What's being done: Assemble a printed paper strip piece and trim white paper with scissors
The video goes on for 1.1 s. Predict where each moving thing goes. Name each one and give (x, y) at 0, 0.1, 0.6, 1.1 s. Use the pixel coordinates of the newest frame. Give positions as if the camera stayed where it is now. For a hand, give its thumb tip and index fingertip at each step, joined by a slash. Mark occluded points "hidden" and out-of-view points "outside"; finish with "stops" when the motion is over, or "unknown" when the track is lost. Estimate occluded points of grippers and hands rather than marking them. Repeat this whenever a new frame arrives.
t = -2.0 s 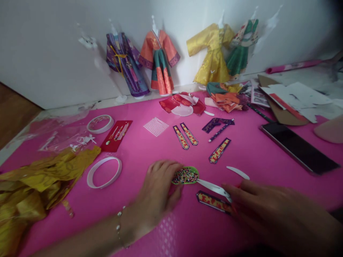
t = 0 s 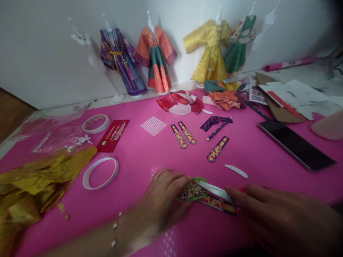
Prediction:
green tray of colorful beads: (192, 189) (192, 189) (192, 190) (186, 179)
left hand: (189, 202)/(193, 180) (189, 202)/(194, 180) (190, 201)/(194, 180) (184, 189)/(187, 171)

